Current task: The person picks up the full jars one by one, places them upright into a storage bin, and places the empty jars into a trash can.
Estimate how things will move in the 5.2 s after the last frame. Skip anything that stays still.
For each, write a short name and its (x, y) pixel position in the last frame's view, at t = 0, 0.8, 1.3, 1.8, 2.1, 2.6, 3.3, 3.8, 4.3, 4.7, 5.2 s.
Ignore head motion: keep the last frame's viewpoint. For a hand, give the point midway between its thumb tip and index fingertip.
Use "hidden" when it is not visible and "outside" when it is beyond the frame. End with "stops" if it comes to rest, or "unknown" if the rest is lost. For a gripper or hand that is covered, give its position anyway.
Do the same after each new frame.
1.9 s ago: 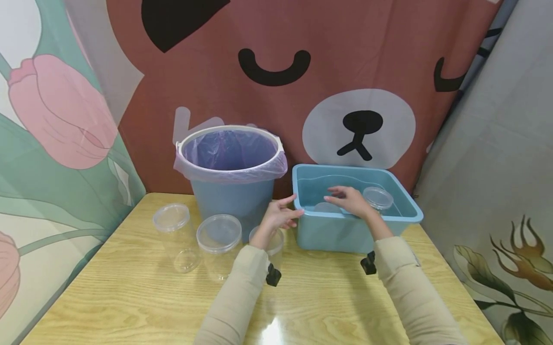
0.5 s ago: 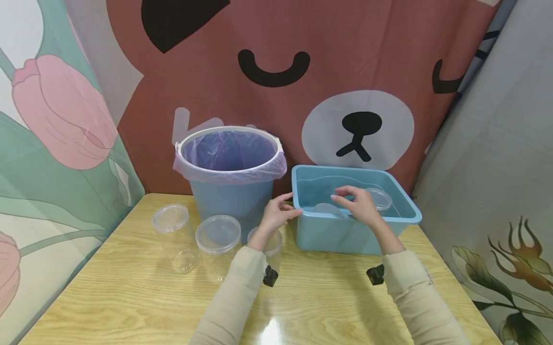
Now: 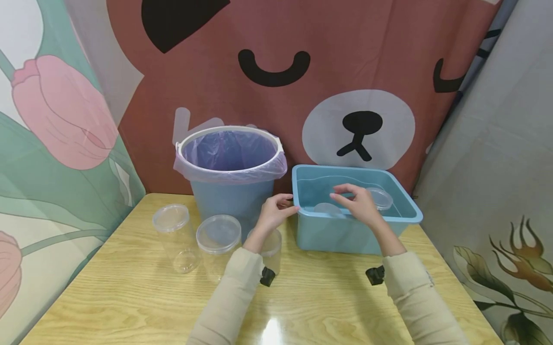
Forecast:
left hand: (298, 202) (293, 203) (291, 206) (284, 212) (276, 216) (265, 224) (247, 230) (236, 229) (219, 225) (196, 224) (171, 223)
right hand: (334, 193) (329, 193) (320, 185) (309, 172) (299, 167) (286, 159) (278, 152) (274, 156) stops

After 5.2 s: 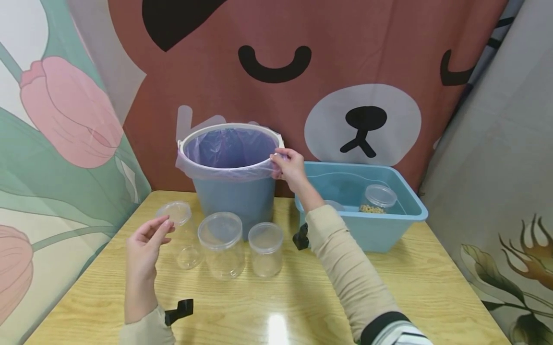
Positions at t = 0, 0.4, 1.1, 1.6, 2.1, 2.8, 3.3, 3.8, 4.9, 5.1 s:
tall narrow clear plastic jar: (182, 238) (182, 238) (182, 238) (182, 238) (180, 236) (175, 233) (170, 231) (162, 214) (153, 176) (155, 170)
left hand: (172, 220) (154, 220) (163, 221) (168, 217) (176, 216) (167, 211) (160, 201) (148, 189) (135, 145) (137, 137)

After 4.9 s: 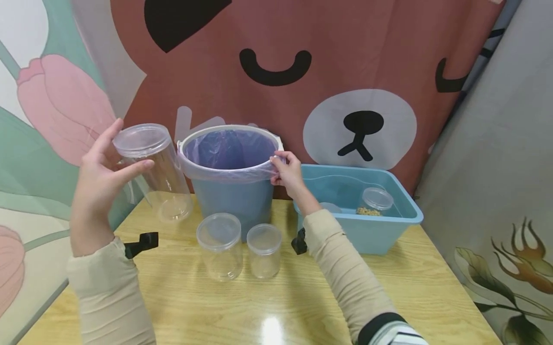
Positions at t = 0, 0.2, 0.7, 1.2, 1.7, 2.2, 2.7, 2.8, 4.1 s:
tall narrow clear plastic jar: (159, 176) (161, 171) (161, 153) (173, 132) (186, 122) (194, 115) (204, 135) (207, 140) (221, 166)
left hand: (138, 145) (140, 137) (139, 115) (148, 90) (164, 84) (179, 83) (197, 109) (198, 114) (201, 141)

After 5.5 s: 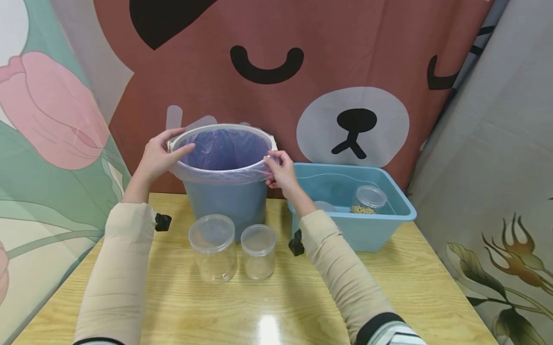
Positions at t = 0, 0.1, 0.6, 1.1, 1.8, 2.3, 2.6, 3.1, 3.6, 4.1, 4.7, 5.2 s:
large wide clear plastic jar: (215, 250) (215, 250) (215, 250) (215, 250) (215, 250) (215, 250) (215, 250) (214, 250) (215, 250) (216, 250) (211, 251) (206, 244)
left hand: (190, 137) (190, 139) (185, 155) (184, 177) (194, 207) (203, 223) (208, 230) (207, 235) (208, 235) (209, 234) (205, 232) (197, 224)

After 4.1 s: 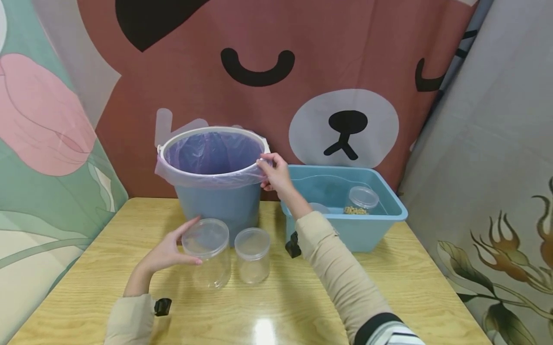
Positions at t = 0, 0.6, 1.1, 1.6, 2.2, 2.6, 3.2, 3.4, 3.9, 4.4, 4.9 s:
large wide clear plastic jar: (209, 255) (204, 256) (199, 249) (195, 242) (190, 230) (187, 222) (179, 195) (174, 188) (171, 167) (165, 131) (172, 122)
left hand: (202, 238) (197, 237) (189, 229) (183, 223) (175, 209) (172, 196) (160, 166) (155, 152) (150, 130) (131, 95) (145, 94)

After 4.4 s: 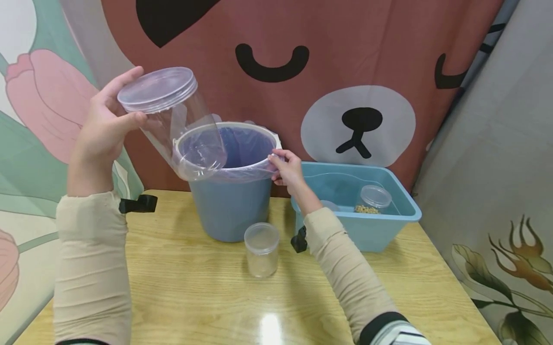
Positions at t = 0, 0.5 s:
large wide clear plastic jar: (180, 126) (187, 117)
left hand: (148, 90) (162, 90)

